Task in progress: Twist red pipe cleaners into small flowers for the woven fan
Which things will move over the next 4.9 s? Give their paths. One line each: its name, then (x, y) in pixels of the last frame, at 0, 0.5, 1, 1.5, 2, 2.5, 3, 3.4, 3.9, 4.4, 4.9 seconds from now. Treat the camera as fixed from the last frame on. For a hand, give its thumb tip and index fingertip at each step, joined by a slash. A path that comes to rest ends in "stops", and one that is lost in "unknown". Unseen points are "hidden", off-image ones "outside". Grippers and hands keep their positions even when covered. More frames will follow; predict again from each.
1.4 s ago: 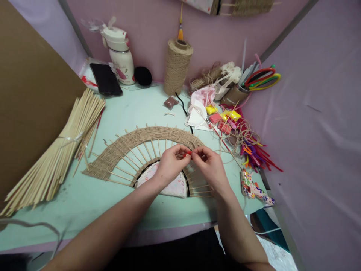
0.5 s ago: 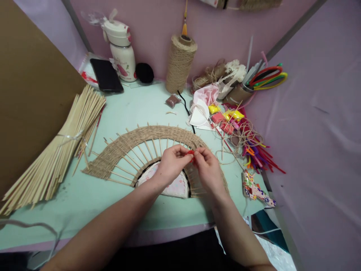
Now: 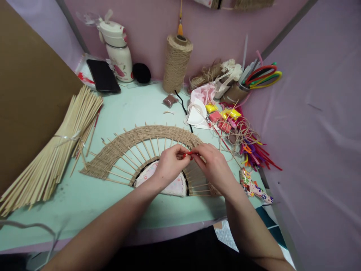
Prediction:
left hand: (188, 157)/(190, 155) (189, 157)/(189, 156) (189, 155)/(187, 156) (192, 152)/(187, 151) (191, 154)/(189, 154) (195, 160)/(193, 159) (191, 151)/(188, 150) (191, 151)/(187, 151) (187, 157)/(190, 157) (188, 146)/(190, 150) (191, 151)/(189, 150)
right hand: (193, 154)/(190, 156) (193, 154)/(190, 157) (192, 152)/(190, 153) (194, 149)/(192, 151) (195, 148)/(192, 152) (195, 155)/(192, 156) (192, 155)/(193, 157) (192, 152)/(191, 154) (190, 151)/(190, 154) (192, 148)/(191, 151) (192, 146)/(189, 148)

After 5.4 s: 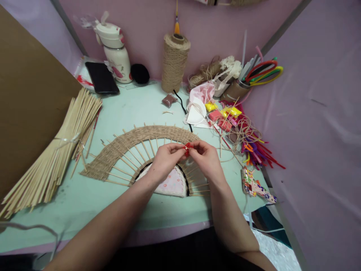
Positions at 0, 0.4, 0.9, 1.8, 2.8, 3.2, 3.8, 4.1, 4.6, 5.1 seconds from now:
small red pipe cleaner flower: (188, 149) (183, 144) (186, 146) (186, 152) (186, 146) (185, 146) (186, 148) stops
left hand: (188, 150)/(188, 148) (185, 145)/(181, 142) (183, 146)/(183, 143) (186, 150)/(186, 152) (185, 145)/(184, 145) (184, 145)/(183, 145) (185, 147)/(184, 147) (185, 146)/(184, 148) (186, 144)/(183, 146) (181, 149)/(192, 144)
right hand: (189, 149)/(187, 147) (184, 150)/(189, 139) (188, 149)/(191, 139) (186, 153)/(191, 144) (187, 147)/(189, 147) (188, 146)/(189, 147) (187, 148)/(188, 149) (187, 148)/(188, 149) (186, 154)/(186, 146) (190, 153)/(194, 143)

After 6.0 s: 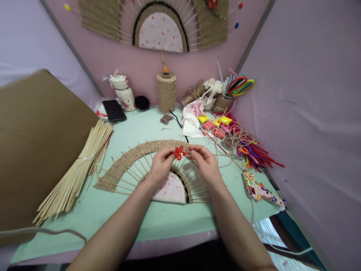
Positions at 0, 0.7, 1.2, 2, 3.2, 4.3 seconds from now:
small red pipe cleaner flower: (180, 153) (172, 150) (173, 154) (168, 144) (169, 147) (170, 148)
left hand: (178, 152)/(181, 154) (174, 150)/(176, 152) (175, 155)/(176, 155) (168, 146)/(171, 145) (171, 147)/(174, 147) (171, 148)/(175, 148)
right hand: (191, 150)/(189, 149) (175, 147)/(178, 147) (175, 152)/(176, 152) (175, 147)/(180, 146) (173, 151)/(173, 150) (174, 150)/(173, 150)

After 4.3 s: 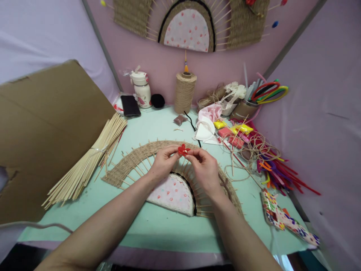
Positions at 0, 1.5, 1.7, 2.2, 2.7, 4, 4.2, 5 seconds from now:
small red pipe cleaner flower: (183, 151) (184, 150) (183, 149) (187, 154) (190, 157) (185, 169) (185, 154) (187, 156)
left hand: (185, 151)/(188, 151) (186, 154)/(188, 152) (184, 152)/(185, 151) (188, 157)/(190, 154) (189, 159)/(190, 159) (185, 170)/(185, 173) (186, 157)/(185, 157) (187, 157)/(188, 159)
right hand: (187, 154)/(186, 154) (195, 149)/(191, 141) (195, 148)/(190, 145) (184, 160)/(185, 144) (184, 161)/(182, 150) (187, 164)/(189, 157) (194, 153)/(195, 144) (190, 153)/(188, 153)

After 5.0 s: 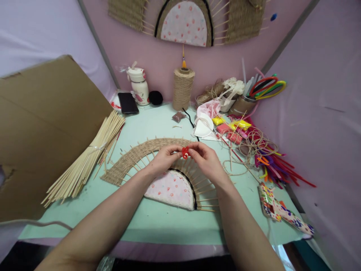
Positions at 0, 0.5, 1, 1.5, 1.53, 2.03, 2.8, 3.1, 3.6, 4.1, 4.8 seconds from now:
small red pipe cleaner flower: (186, 153) (186, 152) (181, 147) (167, 122) (168, 125) (170, 119) stops
long red pipe cleaner: hidden hidden hidden hidden hidden hidden (283, 158) (282, 158) (293, 161) (245, 149) (174, 131)
left hand: (186, 153)/(187, 155) (186, 150)/(187, 150) (183, 146)/(182, 146) (171, 122)/(168, 119) (170, 123)/(167, 119) (193, 135)/(192, 137) (194, 144)/(192, 152) (194, 144)/(193, 152) (192, 144)/(193, 152) (195, 146)/(194, 153) (188, 145)/(196, 140)
right hand: (189, 149)/(187, 149) (189, 149)/(187, 151) (193, 143)/(192, 140) (199, 141)/(196, 139) (199, 142)/(196, 139) (200, 147)/(194, 149) (306, 177)/(299, 177) (303, 175)/(299, 175) (337, 186)/(334, 186) unknown

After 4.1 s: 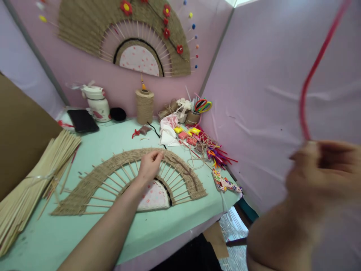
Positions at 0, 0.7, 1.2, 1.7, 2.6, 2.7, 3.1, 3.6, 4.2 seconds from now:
long red pipe cleaner: (197, 147) (143, 142) (144, 145) (158, 151) (162, 158) (161, 159) (159, 174) (160, 155) (157, 169)
left hand: (163, 152)/(163, 158) (157, 151)/(162, 146) (163, 155)/(169, 150) (162, 154)/(167, 151) (169, 155)/(170, 155) (170, 154)/(169, 154) (166, 155)/(165, 154) (159, 154)/(164, 154) (165, 153)/(162, 153)

